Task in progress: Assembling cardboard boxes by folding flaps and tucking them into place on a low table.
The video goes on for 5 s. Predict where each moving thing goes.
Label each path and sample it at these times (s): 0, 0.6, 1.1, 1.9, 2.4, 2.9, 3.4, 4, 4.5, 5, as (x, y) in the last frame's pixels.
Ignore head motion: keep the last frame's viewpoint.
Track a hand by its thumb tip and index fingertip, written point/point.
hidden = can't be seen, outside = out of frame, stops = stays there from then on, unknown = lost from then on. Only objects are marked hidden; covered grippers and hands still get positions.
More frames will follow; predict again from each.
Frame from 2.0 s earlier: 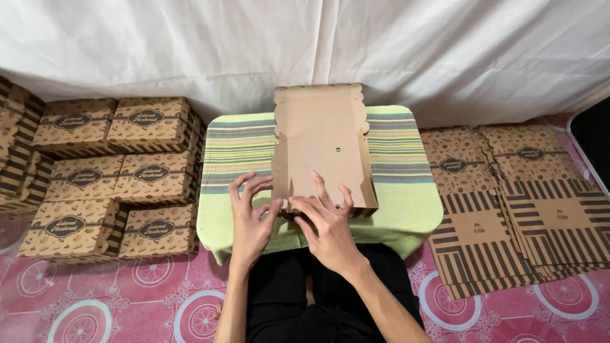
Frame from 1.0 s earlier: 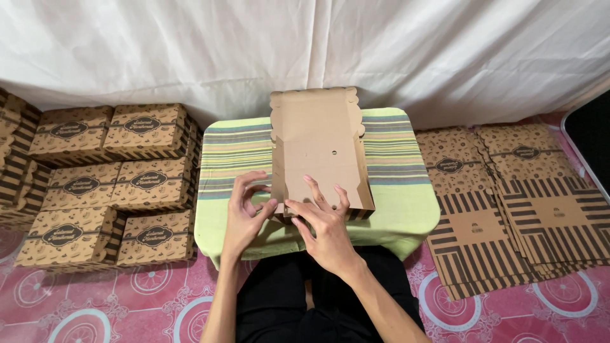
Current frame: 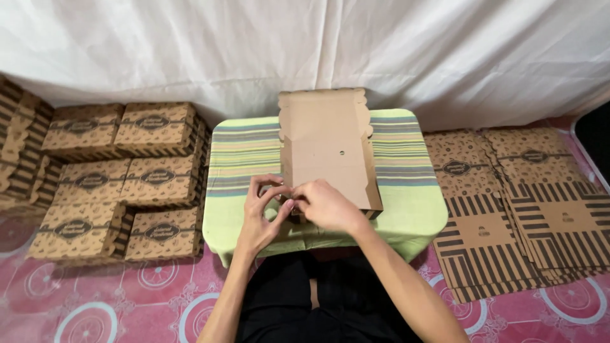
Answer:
left hand: (294, 199)/(293, 189) (301, 211)/(302, 210) (302, 213)/(296, 213) (382, 220)/(377, 198) (376, 218)/(375, 204) (380, 216)/(382, 211) (364, 202)/(359, 209) (370, 204)/(367, 210) (354, 206)/(354, 209) (338, 188)/(337, 184)
right hand: (300, 207)/(292, 210) (312, 202)/(312, 209) (384, 201)/(385, 189) (382, 209)/(381, 195) (375, 211)/(378, 202) (377, 212)/(379, 204) (375, 213)/(377, 203) (372, 208)/(367, 190) (371, 209)/(370, 199) (365, 202)/(370, 204)

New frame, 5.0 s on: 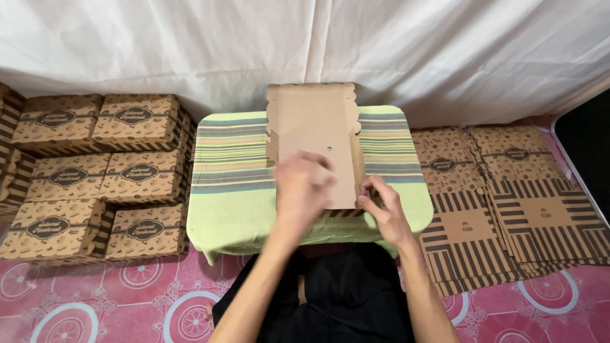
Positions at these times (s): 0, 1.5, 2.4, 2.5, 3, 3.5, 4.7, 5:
left hand: (328, 183)/(328, 179) (286, 147)/(286, 150) (289, 147)/(287, 155) (291, 146)/(288, 155) (289, 148)/(292, 158) (291, 147)/(292, 154) (292, 148)/(292, 166) (292, 149)/(293, 166)
right hand: (355, 197)/(360, 200) (354, 168)/(359, 147) (370, 161)/(373, 144) (368, 161)/(369, 144) (361, 152)/(367, 148) (353, 156)/(364, 151) (360, 155)/(373, 146) (362, 160)/(371, 159)

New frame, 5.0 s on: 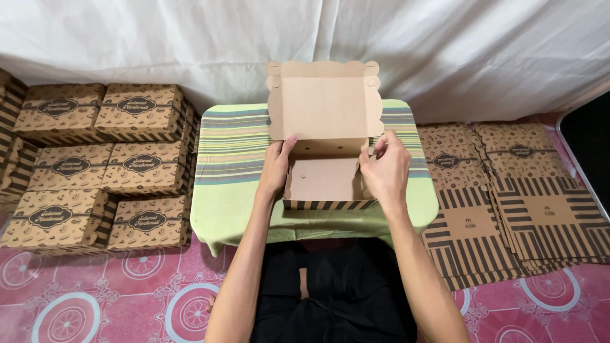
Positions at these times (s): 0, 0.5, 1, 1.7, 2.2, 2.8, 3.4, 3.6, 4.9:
left hand: (295, 140)/(296, 158) (295, 139)/(298, 156) (294, 142)/(297, 154) (302, 145)/(297, 136) (301, 146)/(293, 133) (315, 145)/(294, 122) (300, 146)/(291, 120) (296, 149)/(280, 117) (297, 153)/(279, 120)
right hand: (366, 152)/(375, 151) (369, 149)/(380, 138) (366, 146)/(376, 123) (369, 148)/(387, 113) (369, 151)/(380, 117) (366, 133)/(383, 102) (306, 160)/(290, 141) (307, 159)/(296, 147) (307, 162)/(295, 155)

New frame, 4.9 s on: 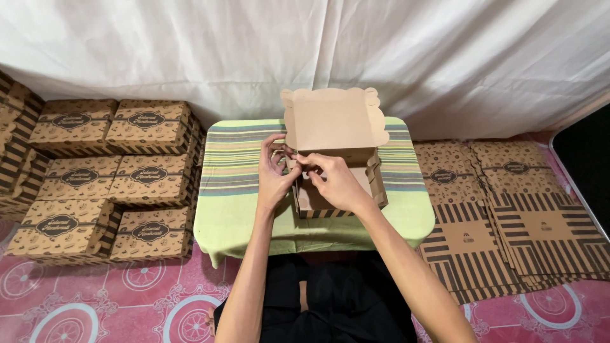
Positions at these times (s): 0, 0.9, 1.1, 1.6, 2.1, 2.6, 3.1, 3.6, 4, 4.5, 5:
left hand: (300, 166)/(283, 134) (282, 159)/(275, 137) (287, 158)/(279, 138) (303, 162)/(290, 139) (300, 161)/(288, 144) (292, 150)/(287, 142) (301, 160)/(297, 149) (294, 176)/(293, 143) stops
right hand: (311, 175)/(298, 168) (311, 180)/(296, 157) (311, 180)/(295, 156) (324, 175)/(313, 172) (323, 188)/(322, 187) (313, 190)/(299, 179) (304, 211)/(293, 196) (319, 189)/(315, 190) (318, 192)/(313, 179) (322, 203)/(325, 205) (396, 166)/(405, 165)

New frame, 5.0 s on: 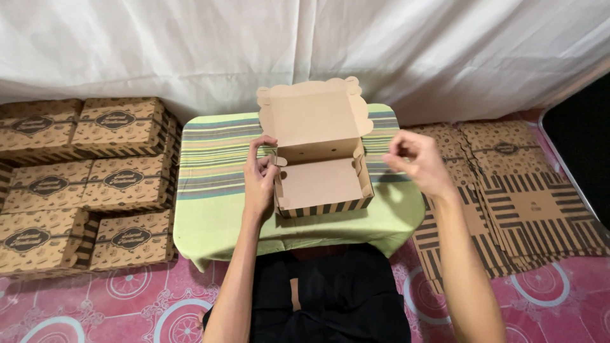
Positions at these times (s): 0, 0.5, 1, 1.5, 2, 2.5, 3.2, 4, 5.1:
brown striped cardboard box: (317, 154) (317, 154) (318, 155) (313, 148) (303, 130) (325, 93) (323, 140) (317, 153) (311, 156)
left hand: (277, 171)/(274, 141) (276, 173)/(280, 148) (276, 175)/(281, 151) (277, 173)/(276, 151) (287, 171)/(287, 165) (289, 164)/(289, 164) (267, 147)/(267, 135) (274, 165)/(276, 149) (322, 175)/(317, 160)
right hand: (381, 158)/(390, 156) (406, 171)/(406, 169) (428, 213)/(422, 217) (423, 193)/(422, 185) (321, 191)/(339, 182) (391, 129)/(424, 85) (355, 71)/(334, 57) (362, 176)/(366, 158) (326, 208)/(336, 172)

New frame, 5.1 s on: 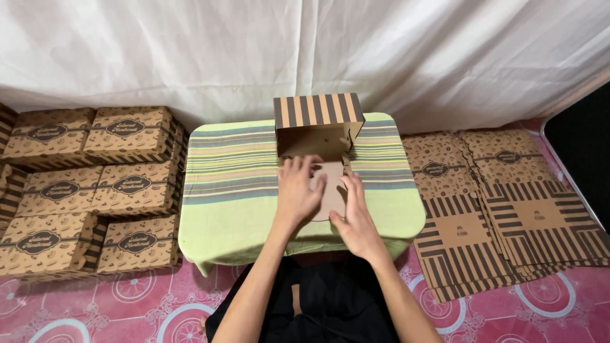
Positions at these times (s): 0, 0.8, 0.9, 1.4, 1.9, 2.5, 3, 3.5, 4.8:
left hand: (326, 179)/(321, 163) (353, 205)/(342, 176) (355, 203)/(343, 170) (346, 203)/(339, 173) (353, 205)/(343, 174) (346, 202)/(347, 190) (322, 190)/(328, 180) (288, 224)/(291, 197) (285, 206)/(283, 196)
right hand: (329, 211)/(340, 176) (344, 220)/(349, 193) (344, 232)/(355, 196) (338, 188)/(345, 166) (352, 187)/(345, 166) (345, 211)/(345, 188) (350, 209)/(349, 195) (359, 200)/(348, 197) (363, 193)/(348, 182)

